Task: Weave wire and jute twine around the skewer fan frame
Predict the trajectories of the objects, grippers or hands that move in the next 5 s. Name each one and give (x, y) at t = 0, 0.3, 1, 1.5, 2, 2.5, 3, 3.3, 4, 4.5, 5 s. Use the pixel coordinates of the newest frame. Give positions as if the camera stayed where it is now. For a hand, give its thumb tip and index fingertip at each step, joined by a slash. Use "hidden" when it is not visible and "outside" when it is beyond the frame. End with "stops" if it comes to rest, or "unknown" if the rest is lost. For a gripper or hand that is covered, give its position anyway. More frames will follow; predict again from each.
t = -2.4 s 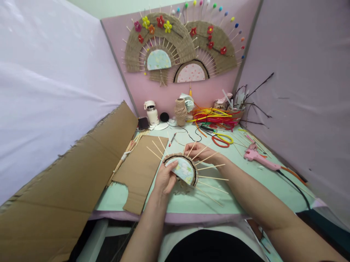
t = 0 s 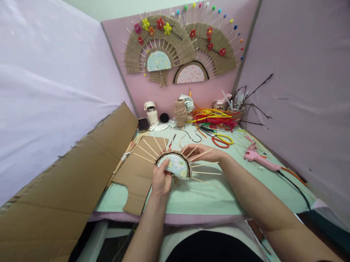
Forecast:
semicircular skewer fan frame: (174, 164) (172, 162) (176, 156) (176, 162) (170, 162) (170, 164) (170, 164) (172, 165) (170, 160) (168, 157) (166, 154)
jute twine strand: (183, 150) (182, 152) (186, 147) (184, 149) (184, 154) (187, 156) (196, 144) (199, 140) (196, 141) (188, 157) (182, 151)
left hand: (169, 157)/(164, 149) (167, 157)/(164, 150) (173, 158)/(171, 153) (173, 162)/(172, 153) (165, 162)/(166, 153) (163, 161)/(160, 148) (164, 161)/(161, 148) (166, 162)/(163, 148) (165, 158)/(162, 148) (162, 157)/(162, 150) (161, 153)/(162, 151)
right hand: (190, 162)/(182, 156) (182, 157)/(179, 153) (181, 152)/(175, 149) (182, 154)/(180, 155) (182, 164)/(183, 166) (187, 165)/(188, 169) (198, 146)/(199, 150) (204, 138)/(205, 140) (199, 138)/(203, 142) (193, 164)/(188, 165) (176, 160)/(175, 158)

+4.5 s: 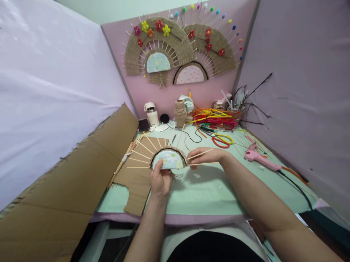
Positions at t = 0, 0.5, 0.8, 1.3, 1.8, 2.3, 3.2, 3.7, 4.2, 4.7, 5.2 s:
semicircular skewer fan frame: (168, 158) (166, 155) (181, 132) (180, 133) (165, 138) (164, 137) (163, 138) (162, 139) (165, 140) stops
jute twine strand: (188, 157) (182, 151) (182, 149) (182, 146) (182, 142) (185, 142) (197, 131) (184, 153) (184, 151) (185, 151) (187, 150)
left hand: (163, 157)/(162, 151) (161, 154)/(162, 151) (168, 155)/(160, 150) (188, 131)/(194, 130) (170, 137)/(175, 131) (169, 137)/(174, 132) (169, 137)/(169, 134) (167, 137)/(169, 135) (169, 137)/(174, 138) stops
right hand: (193, 164)/(189, 165) (176, 161)/(175, 158) (189, 139)/(188, 141) (190, 138)/(190, 140) (183, 149)/(181, 141) (188, 145)/(184, 144) (201, 134)/(201, 134) (185, 155)/(187, 157) (185, 154)/(187, 157) (185, 154)/(188, 157) (188, 152)/(190, 154)

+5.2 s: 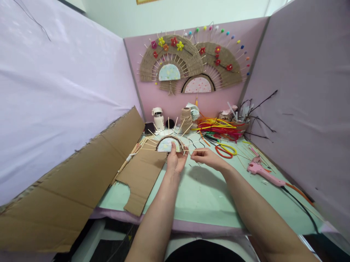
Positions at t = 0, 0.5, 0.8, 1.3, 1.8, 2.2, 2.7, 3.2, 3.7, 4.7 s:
semicircular skewer fan frame: (170, 144) (166, 144) (165, 145) (171, 145) (172, 144) (175, 145) (178, 146) (176, 146) (171, 146) (173, 148)
jute twine strand: (191, 155) (203, 139) (186, 159) (186, 165) (188, 163) (194, 149) (196, 147) (195, 147) (187, 151) (190, 151)
left hand: (173, 141)/(177, 142) (172, 141)/(173, 141) (170, 141)/(172, 141) (177, 141)/(179, 142) (177, 141)/(181, 142) (181, 141)/(185, 145) (183, 143)/(188, 147) (187, 146)/(186, 146) (183, 144)/(181, 144) (188, 146)/(183, 143)
right hand: (192, 157)/(193, 160) (203, 141)/(205, 144) (189, 159)/(188, 161) (187, 167)/(188, 170) (189, 165)/(191, 168) (195, 149)/(195, 152) (197, 147)/(196, 149) (196, 148)/(196, 150) (189, 152)/(189, 152) (190, 150)/(191, 153)

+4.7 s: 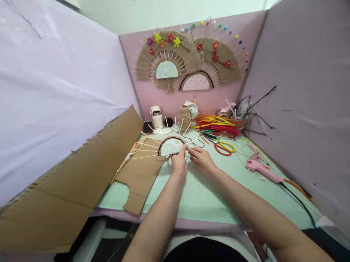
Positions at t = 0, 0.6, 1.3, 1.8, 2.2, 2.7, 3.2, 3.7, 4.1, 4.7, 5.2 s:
semicircular skewer fan frame: (172, 146) (173, 147) (170, 144) (176, 141) (171, 142) (178, 142) (179, 143) (184, 144) (183, 143) (178, 142) (181, 142)
jute twine strand: (188, 149) (189, 149) (189, 147) (196, 145) (208, 137) (204, 139) (202, 142) (202, 139) (202, 139) (202, 137) (212, 133)
left hand: (186, 144)/(181, 142) (186, 145)/(183, 145) (184, 143)/(184, 143) (189, 145)/(190, 144) (185, 144)/(186, 144) (190, 147)/(192, 146) (189, 147)/(192, 144) (196, 152)/(197, 150) (194, 151)/(196, 147) (191, 149)/(190, 146) (192, 150)/(192, 147)
right hand: (188, 148)/(189, 151) (189, 149)/(190, 150) (190, 148)/(191, 147) (198, 145)/(196, 147) (213, 137)/(215, 136) (206, 140)/(206, 140) (203, 143)/(204, 143) (204, 138)/(205, 140) (203, 138)/(206, 141) (205, 137)/(206, 139) (214, 133)/(216, 132)

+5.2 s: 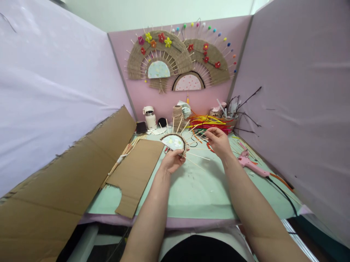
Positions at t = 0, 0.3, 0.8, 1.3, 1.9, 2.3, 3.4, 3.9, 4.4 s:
semicircular skewer fan frame: (174, 142) (175, 141) (182, 146) (181, 144) (168, 141) (174, 143) (184, 149) (196, 163) (189, 172)
jute twine strand: (203, 132) (196, 135) (195, 138) (195, 138) (195, 132) (200, 133) (195, 138) (190, 142) (185, 144)
left hand: (184, 150)/(184, 147) (184, 151)/(185, 148) (188, 150)/(190, 147) (187, 150)/(189, 145) (176, 145)/(176, 141) (179, 149)/(180, 144) (189, 156)/(192, 150) (194, 175)/(203, 167) (188, 185)/(198, 174)
right hand: (206, 133)/(207, 131) (200, 137)/(199, 136) (194, 139)/(194, 140) (195, 138)/(196, 140) (201, 135)/(200, 134) (203, 133)/(202, 133) (191, 146)/(189, 145) unknown

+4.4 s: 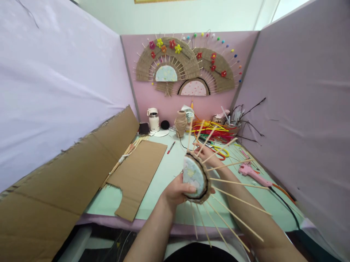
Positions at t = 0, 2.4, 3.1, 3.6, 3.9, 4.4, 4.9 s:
semicircular skewer fan frame: (195, 177) hidden (161, 177) (164, 179) stops
jute twine spool: (181, 124) (181, 124) (181, 124) (179, 127) (177, 150) (176, 149) (180, 152)
jute twine strand: (189, 148) hidden (169, 156) (170, 155) hidden hidden hidden
right hand: (195, 152)/(191, 147) (160, 105)/(162, 103) (175, 112)/(182, 109) (187, 118)/(180, 112) (181, 138)/(172, 134) (178, 162)/(172, 150) (190, 155)/(186, 140)

